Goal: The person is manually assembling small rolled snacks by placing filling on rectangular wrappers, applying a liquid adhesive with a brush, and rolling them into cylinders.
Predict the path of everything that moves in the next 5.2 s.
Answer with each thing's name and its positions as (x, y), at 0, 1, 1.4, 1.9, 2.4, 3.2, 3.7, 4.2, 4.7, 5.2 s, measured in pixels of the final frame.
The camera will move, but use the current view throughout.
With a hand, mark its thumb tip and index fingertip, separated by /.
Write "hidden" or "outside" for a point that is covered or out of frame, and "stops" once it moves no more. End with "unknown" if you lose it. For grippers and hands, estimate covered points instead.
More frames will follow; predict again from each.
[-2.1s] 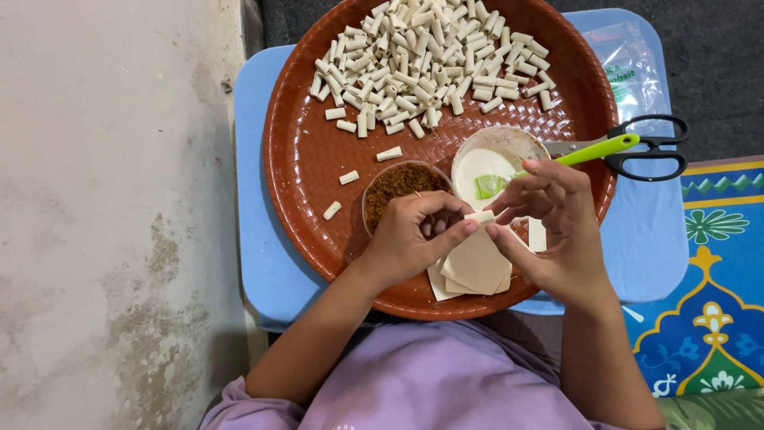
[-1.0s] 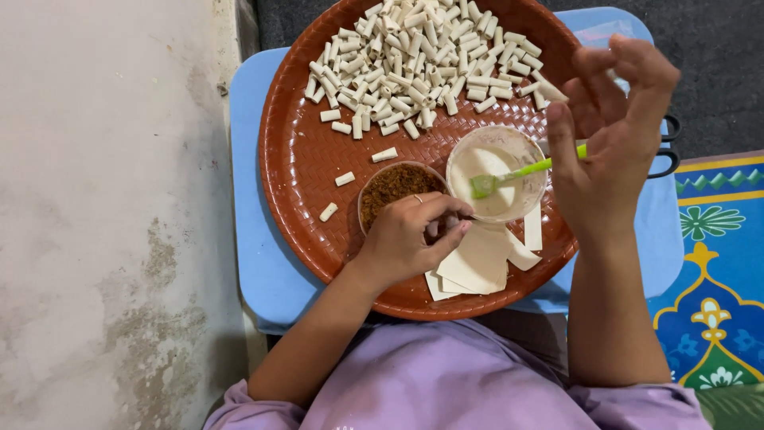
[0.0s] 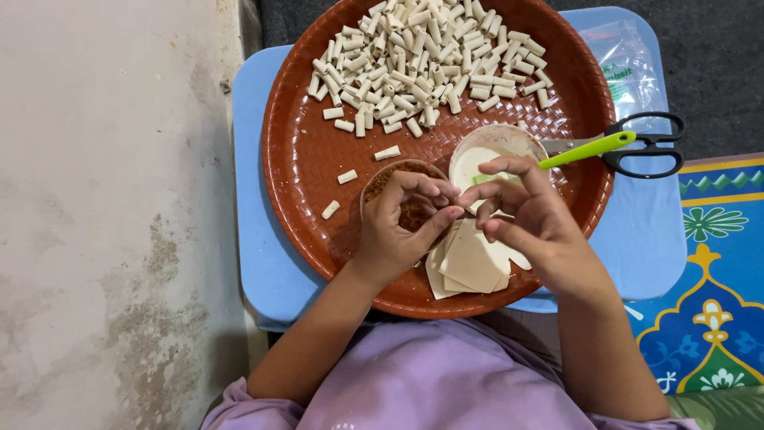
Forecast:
rectangular white wrapper strip: (535, 229) (535, 229) (512, 243) (397, 160) (401, 164) (404, 168) (420, 169) stops
left hand: (457, 213)/(431, 194) (426, 181)/(423, 172) (462, 224)/(457, 205) (398, 175)/(394, 165) (396, 172)/(394, 165) (398, 178)/(408, 171) (407, 189)/(425, 172) (410, 191)/(422, 170) (416, 191)/(416, 166) (423, 198)/(423, 169)
right hand: (488, 229)/(485, 169) (546, 214)/(547, 182) (541, 234)/(545, 216) (445, 198)/(448, 188) (432, 201)/(439, 201) (437, 214)/(447, 215) (423, 195)/(424, 188) (426, 191)/(428, 190) (432, 192)/(423, 190) (432, 201)/(433, 196)

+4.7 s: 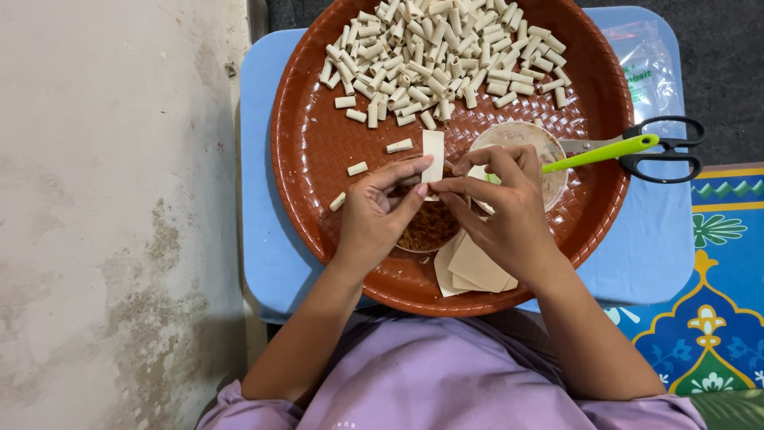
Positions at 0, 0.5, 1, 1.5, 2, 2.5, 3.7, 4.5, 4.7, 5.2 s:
right hand: (445, 188)/(437, 185) (444, 197)/(446, 192) (451, 195)/(452, 186) (460, 192)/(464, 191) (449, 189)/(446, 191) (458, 186)/(461, 190) (445, 187)/(441, 191) stops

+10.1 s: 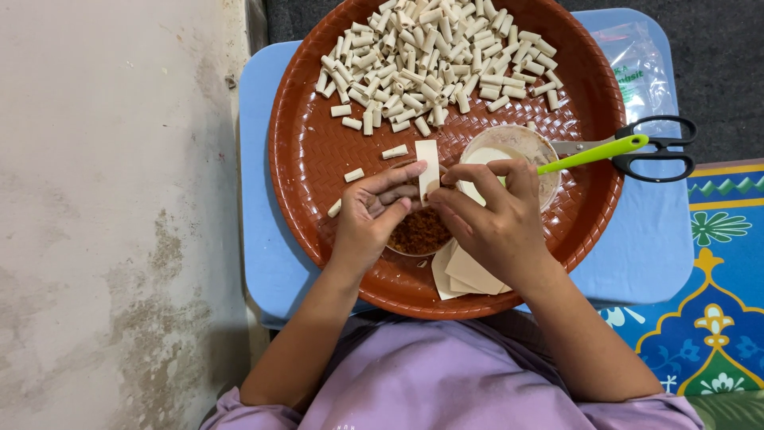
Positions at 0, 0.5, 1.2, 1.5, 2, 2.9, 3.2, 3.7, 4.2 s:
rectangular white wrapper strip: (427, 171) (425, 172) (435, 174) (432, 172) (423, 175) (434, 175) (427, 177) (440, 182) (441, 180)
left hand: (410, 199)/(415, 166) (407, 197)/(410, 166) (428, 205)/(428, 177) (428, 204)/(427, 176) (422, 197)/(418, 172) (432, 203)/(429, 181) (426, 199)/(423, 178) (431, 211)/(435, 186) (432, 214)/(432, 188)
right hand: (440, 187)/(437, 196) (444, 187)/(436, 198) (438, 197)/(441, 196) (437, 201)/(441, 196) (442, 197)/(430, 204) (433, 203)/(438, 198) (441, 199)/(440, 187) (428, 219)/(427, 200) (423, 231)/(424, 198)

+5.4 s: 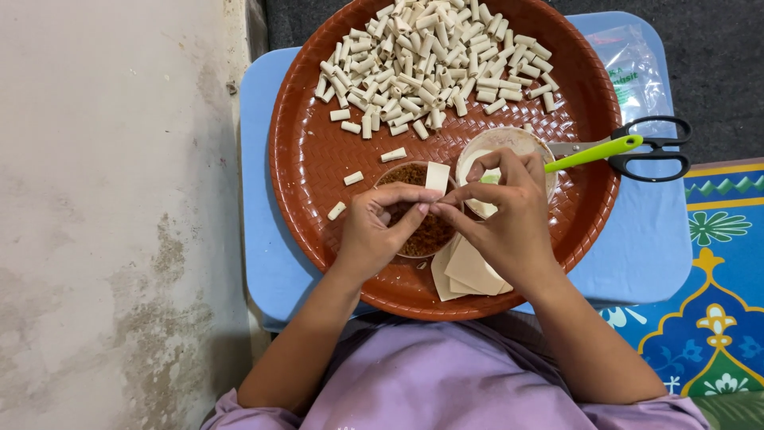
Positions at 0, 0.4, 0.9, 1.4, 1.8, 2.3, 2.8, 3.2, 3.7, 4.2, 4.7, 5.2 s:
rectangular white wrapper strip: (437, 180) (445, 184) (442, 212) (427, 188) (418, 182) (429, 186) (434, 186) (431, 187) (426, 188) (424, 193) (422, 196) (434, 192)
left hand: (431, 206)/(440, 196) (427, 211)/(380, 134) (430, 220)/(390, 145) (424, 204)/(385, 144) (417, 200)/(379, 149) (427, 206)/(385, 150) (422, 210)/(378, 154) (431, 215)/(387, 155) (421, 203)/(412, 175) (429, 201)/(423, 191) (425, 205)/(422, 197) (426, 215)/(391, 160)
right hand: (436, 203)/(447, 202) (430, 224)/(427, 193) (433, 226)/(433, 202) (429, 218)/(435, 183) (441, 198)/(433, 202) (442, 195)/(441, 197) (430, 211)/(423, 196) (427, 218)/(424, 200) (437, 202)/(429, 206) (439, 195)/(436, 197) (431, 206)/(430, 192) (425, 215)/(427, 202)

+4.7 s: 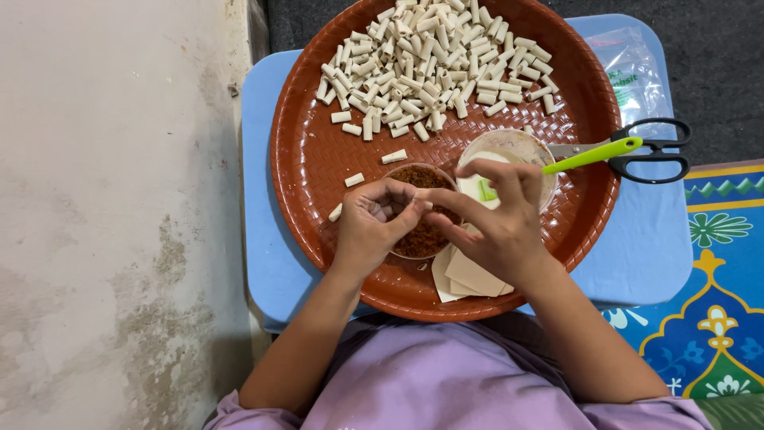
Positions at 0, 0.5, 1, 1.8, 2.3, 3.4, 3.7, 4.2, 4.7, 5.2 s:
rectangular white wrapper strip: (421, 196) (433, 192) (445, 188) (441, 168) (441, 168) (468, 191) (465, 189) (476, 180) stops
lime green silicone brush: (562, 165) (562, 165) (562, 165) (531, 193) (545, 196) (618, 182) (587, 173) (608, 204) (587, 193) (594, 199)
left hand: (424, 205)/(421, 198) (425, 215)/(390, 161) (435, 200)/(398, 177) (436, 180)/(404, 178) (433, 179)/(403, 178) (467, 204)/(437, 183) (461, 200)/(435, 181) (465, 193)/(455, 180) stops
right hand: (430, 206)/(429, 192) (424, 216)/(426, 203) (607, 144)/(705, 106) (534, 191)/(532, 190) (565, 177)/(574, 196) (693, 161)/(682, 168) (638, 136)/(638, 149) (692, 210)/(678, 200) (653, 189)/(648, 183) (658, 198)/(657, 185)

